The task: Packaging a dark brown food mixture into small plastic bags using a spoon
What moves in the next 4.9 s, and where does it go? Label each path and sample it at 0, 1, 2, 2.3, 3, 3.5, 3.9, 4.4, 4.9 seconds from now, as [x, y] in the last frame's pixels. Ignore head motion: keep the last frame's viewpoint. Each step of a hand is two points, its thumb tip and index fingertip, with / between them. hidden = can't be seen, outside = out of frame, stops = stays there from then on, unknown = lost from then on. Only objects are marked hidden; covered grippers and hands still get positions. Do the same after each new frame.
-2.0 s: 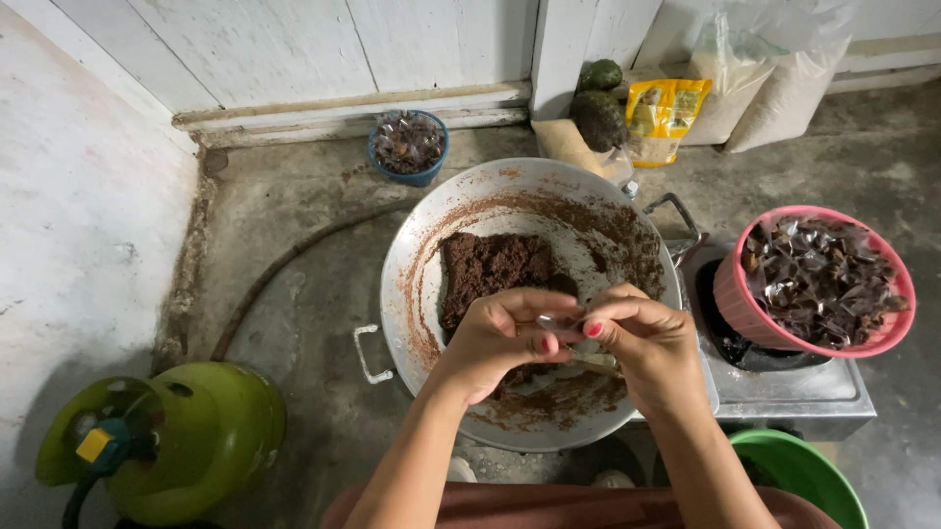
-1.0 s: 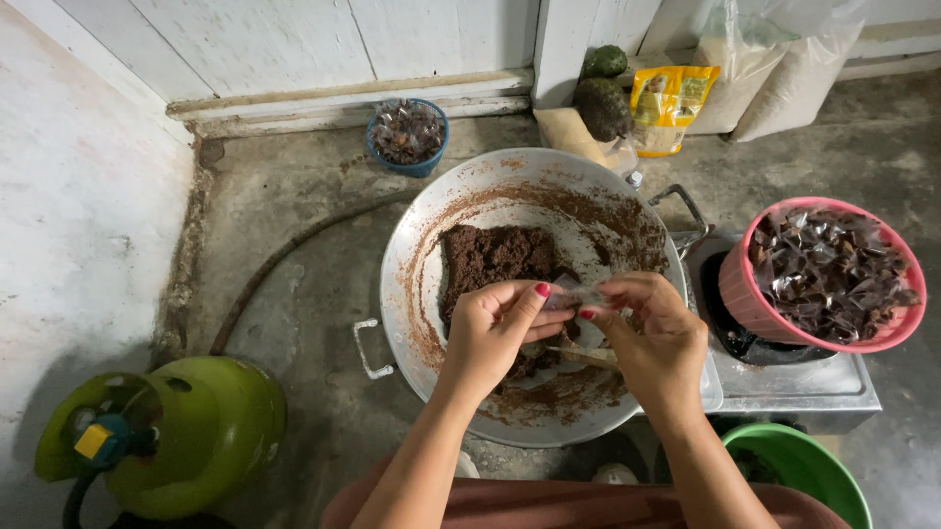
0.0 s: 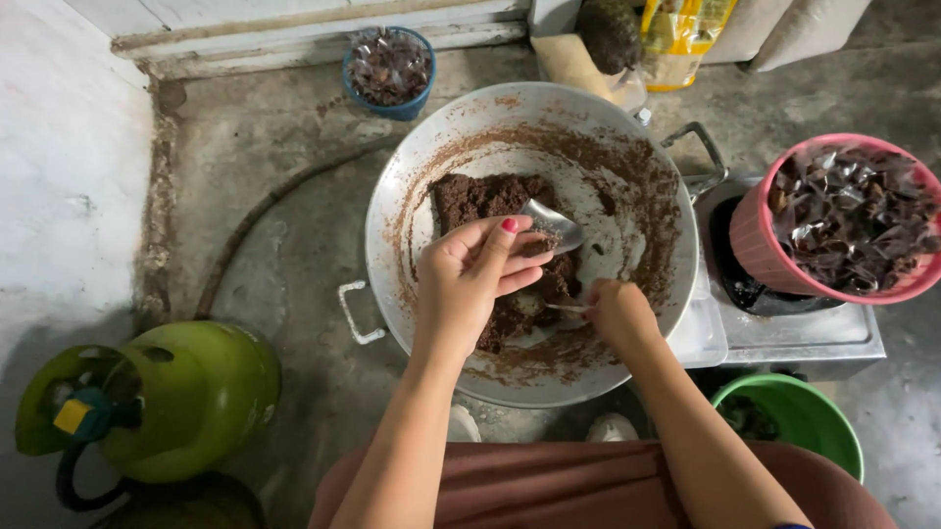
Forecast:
small clear plastic bag: [547, 232] [538, 232] [521, 249] [523, 247] [529, 244] [531, 250] [529, 243] [516, 245] [515, 245]
metal spoon: [568, 307] [539, 310] [614, 286] [596, 299] [637, 291] [637, 306] [672, 265] [624, 293] [627, 271]
left hand: [512, 225]/[529, 223] [501, 220]/[519, 218] [498, 236]/[514, 231] [497, 235]/[512, 228] [502, 233]/[518, 228] [505, 236]/[522, 233] [494, 234]/[509, 229] [489, 236]/[506, 229] [485, 237]/[499, 226]
right hand: [583, 313]/[592, 307] [555, 288]/[547, 305] [695, 304]/[659, 302] [646, 340]/[618, 321] [720, 308]/[687, 308] [693, 329]/[657, 317] [753, 286]/[708, 292] [700, 309]/[666, 318] [686, 279]/[645, 283]

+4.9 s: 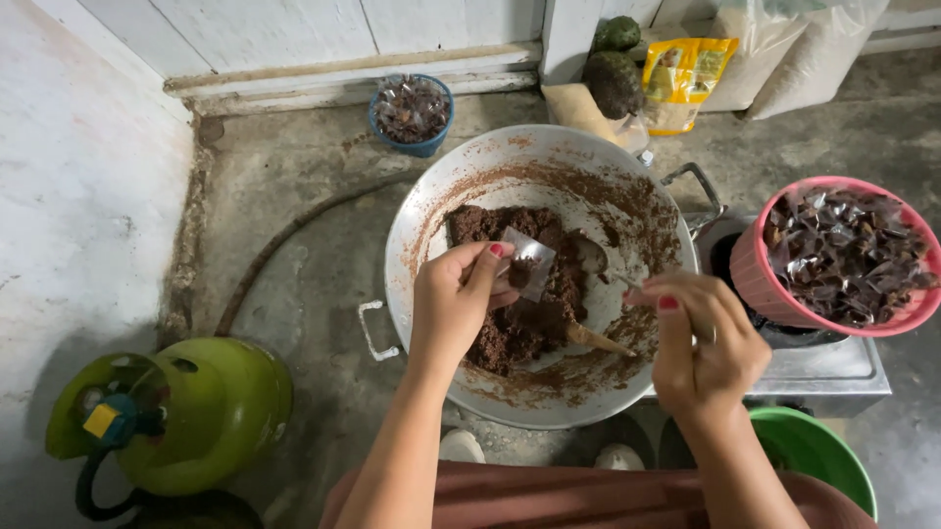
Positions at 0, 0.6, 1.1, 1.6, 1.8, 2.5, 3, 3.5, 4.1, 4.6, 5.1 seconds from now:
small clear plastic bag: [525, 264] [529, 272] [528, 272] [544, 270] [557, 279] [568, 281] [579, 294] [590, 290] [595, 283] [598, 292] [600, 289]
metal spoon: [625, 285] [632, 289] [602, 302] [565, 324] [570, 325] [587, 334] stops
left hand: [499, 256]/[511, 248] [501, 252]/[516, 255] [505, 253]/[516, 255] [515, 255]/[530, 257] [525, 260]/[542, 264] [545, 282]/[556, 279] [572, 296]/[574, 286] [584, 292]/[574, 293] [593, 296]/[576, 293] [577, 295]/[581, 299] [599, 294]/[594, 288]
right hand: [678, 294]/[641, 298] [670, 330]/[653, 317] [651, 338]/[618, 324] [587, 314]/[578, 311] [601, 321]/[599, 321] [581, 294]/[583, 294] [590, 288]/[600, 288] [596, 295]/[643, 255] [620, 285]/[622, 287] [623, 285]/[625, 289] [624, 286]/[631, 283]

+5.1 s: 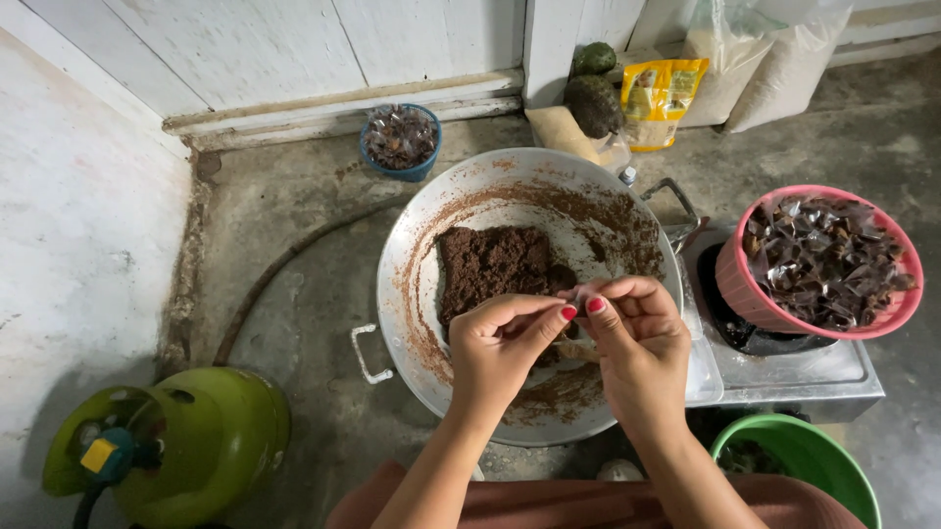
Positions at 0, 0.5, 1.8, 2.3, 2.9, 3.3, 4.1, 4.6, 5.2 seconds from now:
left hand: [574, 305]/[570, 300] [566, 312]/[562, 307] [572, 314]/[573, 296] [576, 319]/[561, 280] [544, 304]/[531, 279] [555, 321]/[542, 293] [565, 327]/[537, 294] [593, 348]/[563, 302] [577, 343]/[571, 322]
right hand: [601, 297]/[608, 293] [593, 308]/[604, 289] [579, 310]/[578, 306] [583, 315]/[585, 310] [582, 338]/[585, 304] [599, 330]/[585, 301] [595, 335]/[588, 300] [591, 332]/[599, 304] [595, 335]/[586, 295]

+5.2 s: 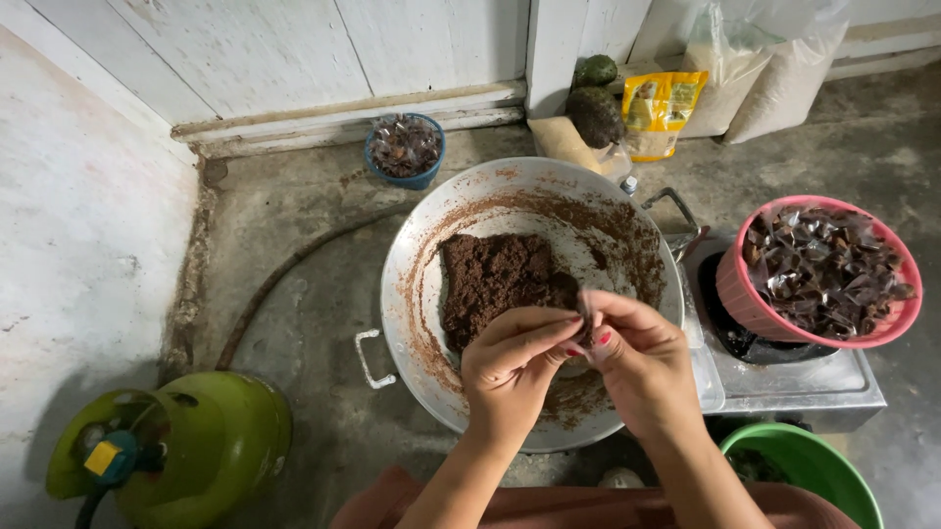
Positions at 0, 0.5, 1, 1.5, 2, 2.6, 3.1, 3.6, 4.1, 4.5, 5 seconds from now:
small clear plastic bag: [585, 320] [582, 323] [585, 326] [587, 335] [587, 335] [587, 338] [583, 341] [583, 341] [593, 355] [578, 353] [566, 364]
left hand: [582, 345]/[576, 323] [576, 345]/[566, 321] [574, 344]/[562, 326] [574, 344]/[575, 329] [576, 346]/[572, 332] [575, 347]/[572, 334] [574, 347]/[570, 331] [566, 352]/[571, 323] [583, 368]/[582, 348] [560, 356]/[574, 334] [550, 347]/[572, 335]
right hand: [599, 338]/[590, 299] [593, 343]/[594, 310] [601, 340]/[596, 315] [598, 340]/[591, 311] [592, 352]/[600, 325] [590, 352]/[606, 331] [589, 352]/[595, 332] [596, 344]/[595, 327] [604, 356]/[600, 338] [592, 360]/[593, 346] [579, 371]/[576, 360]

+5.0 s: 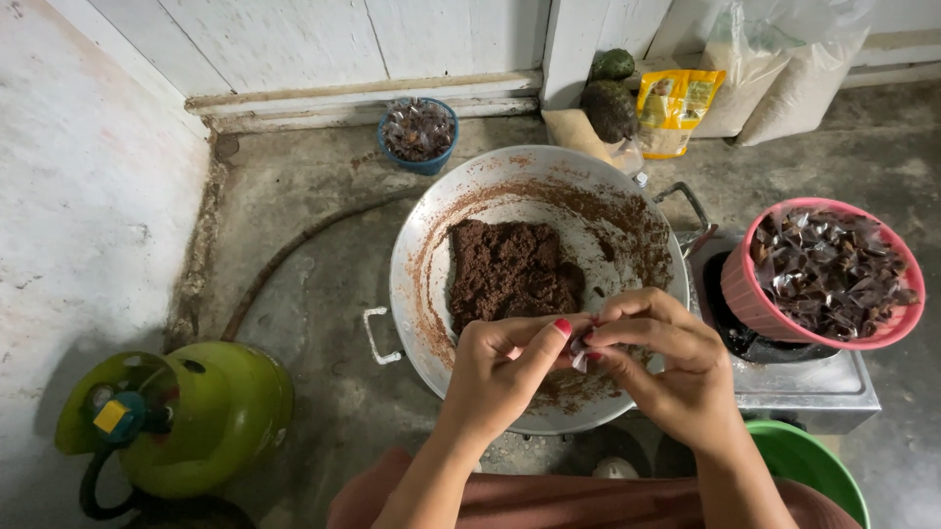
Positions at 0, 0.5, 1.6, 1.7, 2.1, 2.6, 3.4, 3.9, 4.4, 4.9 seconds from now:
small clear plastic bag: [581, 345] [597, 325] [601, 334] [602, 333] [603, 331] [609, 335] [589, 334] [596, 324] [607, 330] [604, 329]
left hand: [567, 328]/[588, 318] [579, 360]/[584, 296] [598, 342]/[590, 317] [596, 340]/[594, 317] [597, 337]/[598, 319] [600, 337]/[603, 320] [588, 331]/[599, 320] [590, 348]/[594, 318] [602, 350]/[600, 338] [603, 348]/[603, 333]
right hand: [593, 353]/[591, 342] [608, 329]/[608, 314] [614, 344]/[636, 321] [613, 346]/[638, 319] [612, 354]/[624, 315] [613, 355]/[625, 328] [621, 334]/[601, 306] [610, 341]/[608, 320] [611, 357]/[618, 337] [611, 358]/[619, 336]

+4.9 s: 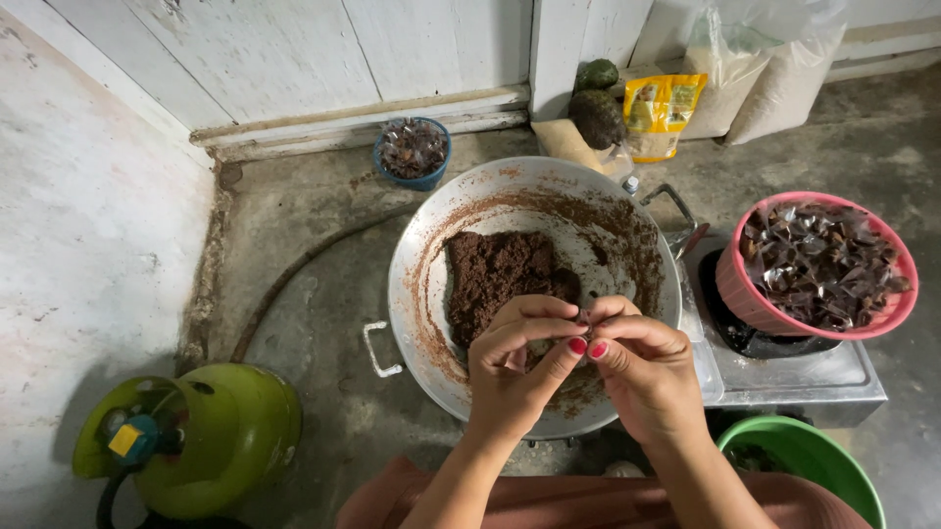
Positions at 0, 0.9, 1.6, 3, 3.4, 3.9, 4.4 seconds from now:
small clear plastic bag: hidden hidden hidden hidden [648, 367] [672, 379] [689, 385]
left hand: [582, 344]/[582, 330] [554, 324]/[556, 317] [576, 359]/[578, 342] [610, 467]/[618, 464] [633, 469]/[632, 471] [641, 462]/[636, 455] [690, 386]/[685, 375]
right hand: [596, 355]/[601, 333] [600, 346]/[593, 327] [593, 365]/[596, 338] [694, 457]/[698, 440] [649, 387]/[655, 381] [672, 379]/[669, 368] [718, 380]/[676, 382]

